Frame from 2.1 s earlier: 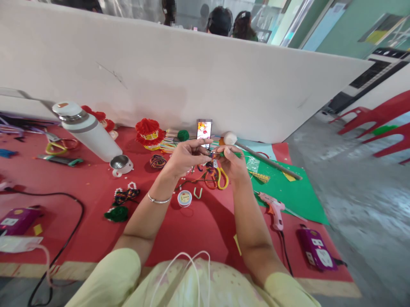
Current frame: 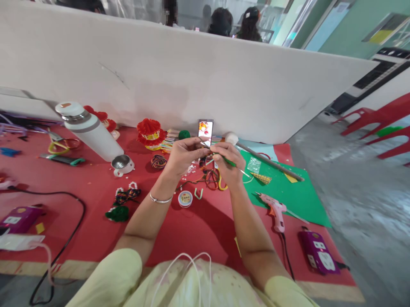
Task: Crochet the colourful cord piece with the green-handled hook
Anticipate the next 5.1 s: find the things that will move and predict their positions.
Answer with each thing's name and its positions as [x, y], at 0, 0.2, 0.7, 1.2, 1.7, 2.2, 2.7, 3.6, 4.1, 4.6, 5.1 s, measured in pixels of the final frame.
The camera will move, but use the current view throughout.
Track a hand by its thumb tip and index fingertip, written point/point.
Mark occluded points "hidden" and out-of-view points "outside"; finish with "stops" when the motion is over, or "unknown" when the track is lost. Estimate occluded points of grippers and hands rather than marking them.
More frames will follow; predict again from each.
green-handled crochet hook: [228, 162] [220, 171] [230, 163] [237, 165] [226, 164] [235, 163] [238, 166] [235, 160] [233, 156] [236, 159] [243, 163]
colourful crocheted cord piece: [204, 159] [205, 160] [197, 161] [192, 164] [205, 160] [198, 160] [196, 162] [204, 161] [207, 165] stops
left hand: [212, 151]/[209, 140] [210, 148]/[208, 140] [205, 150]/[205, 143] [203, 155]/[205, 149] [214, 152]/[210, 139] [206, 153]/[206, 145] [203, 155]/[206, 147] [211, 150]/[209, 146] [209, 155]/[210, 148] [208, 159]/[211, 154] [210, 161]/[212, 157]
right hand: [212, 157]/[209, 149] [206, 161]/[207, 153] [216, 165]/[213, 155] [222, 166]/[217, 159] [209, 160]/[209, 151] [220, 164]/[217, 155] [220, 168]/[216, 160] [217, 157]/[214, 151] [227, 155]/[219, 152] [232, 158]/[222, 160] [229, 164]/[222, 166]

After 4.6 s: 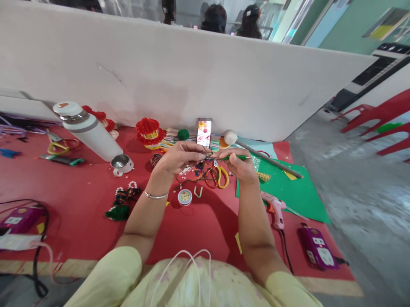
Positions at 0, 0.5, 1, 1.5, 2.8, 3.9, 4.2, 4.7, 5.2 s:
green-handled crochet hook: [234, 157] [241, 161] [227, 163] [230, 164] [235, 159] [227, 161] [232, 157] [225, 163] [232, 159]
colourful crocheted cord piece: [204, 166] [205, 165] [205, 155] [204, 158] [206, 163] [209, 156] [212, 157] [206, 157] [202, 165]
left hand: [206, 157]/[209, 152] [208, 159]/[211, 155] [208, 147]/[205, 139] [203, 152]/[203, 147] [207, 160]/[214, 144] [211, 149]/[210, 136] [213, 147]/[207, 133] [212, 144]/[206, 132] [210, 149]/[210, 138]
right hand: [230, 156]/[221, 158] [227, 162]/[221, 163] [210, 159]/[206, 154] [212, 164]/[207, 157] [225, 161]/[217, 159] [214, 158]/[213, 149] [220, 155]/[217, 147] [211, 157]/[213, 148] [222, 161]/[219, 151]

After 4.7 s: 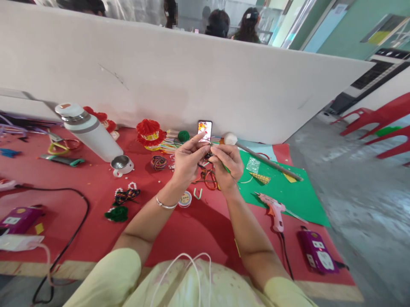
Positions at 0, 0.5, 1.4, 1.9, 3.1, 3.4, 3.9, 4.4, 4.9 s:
green-handled crochet hook: [225, 165] [232, 162] [242, 165] [246, 165] [239, 163] [242, 168] [237, 163] [230, 162] [222, 174]
colourful crocheted cord piece: [206, 159] [202, 167] [198, 164] [200, 168] [198, 163] [198, 166] [204, 164] [206, 158] [206, 160]
left hand: [212, 146]/[206, 134] [210, 151]/[210, 141] [207, 155]/[208, 145] [207, 160]/[212, 150] [205, 154]/[208, 143] [202, 158]/[208, 148] [208, 153]/[208, 142] [206, 147]/[201, 132] [207, 148]/[205, 136]
right hand: [211, 159]/[213, 150] [222, 163]/[218, 153] [225, 167]/[222, 159] [232, 165]/[226, 162] [226, 166]/[222, 157] [224, 172]/[220, 163] [224, 165]/[221, 158] [216, 159]/[215, 153] [206, 164]/[206, 156]

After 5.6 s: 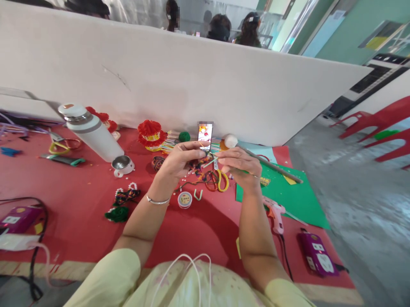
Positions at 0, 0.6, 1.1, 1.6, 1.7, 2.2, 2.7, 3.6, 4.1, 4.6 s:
green-handled crochet hook: [240, 168] [233, 165] [234, 161] [234, 160] [234, 158] [235, 154] [236, 154] [231, 166] [237, 158] [233, 161]
colourful crocheted cord piece: [201, 163] [207, 166] [209, 168] [210, 168] [209, 167] [207, 166] [209, 166] [212, 164] [209, 156] [212, 159]
left hand: [206, 154]/[208, 145] [212, 155]/[211, 147] [213, 156]/[212, 150] [215, 151]/[211, 153] [216, 151]/[210, 155] [210, 147]/[207, 150] [211, 148]/[207, 152] [218, 151]/[216, 148] [208, 141]/[208, 143] [214, 152]/[211, 138]
right hand: [220, 170]/[219, 162] [218, 164]/[214, 157] [223, 158]/[218, 152] [225, 156]/[216, 150] [224, 156]/[218, 150] [238, 145]/[226, 147] [239, 147]/[228, 149] [216, 161]/[215, 153] [226, 150]/[221, 149] [222, 154]/[219, 151]

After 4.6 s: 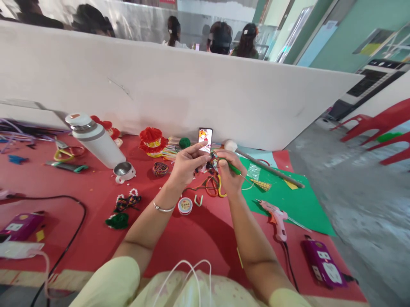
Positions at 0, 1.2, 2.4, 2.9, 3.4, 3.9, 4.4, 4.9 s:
colourful crocheted cord piece: [211, 165] [211, 167] [208, 165] [202, 170] [202, 180] [213, 171] [210, 176] [209, 175]
left hand: [212, 157]/[210, 144] [212, 162]/[211, 147] [205, 162]/[208, 159] [207, 163]/[208, 157] [207, 171]/[208, 166] [209, 163]/[211, 149] stops
right hand: [220, 160]/[217, 157] [220, 157]/[217, 156] [215, 168]/[211, 168] [212, 173]/[208, 167] [225, 166]/[216, 169] [227, 162]/[221, 158] [214, 169]/[213, 161] [218, 164]/[215, 160]

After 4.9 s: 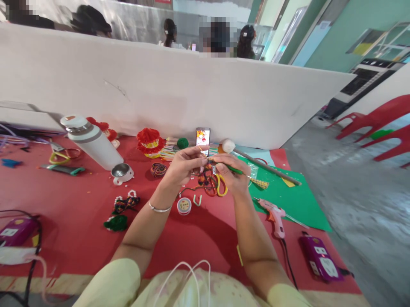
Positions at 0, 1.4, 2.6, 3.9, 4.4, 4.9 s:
left hand: [209, 161]/[210, 148] [210, 160]/[207, 144] [210, 166]/[212, 153] [209, 160]/[207, 151] [204, 162]/[205, 154] [211, 166]/[211, 158]
right hand: [216, 164]/[212, 160] [219, 170]/[217, 161] [224, 172]/[217, 168] [220, 172]/[216, 164] [222, 176]/[217, 167] [227, 166]/[220, 162]

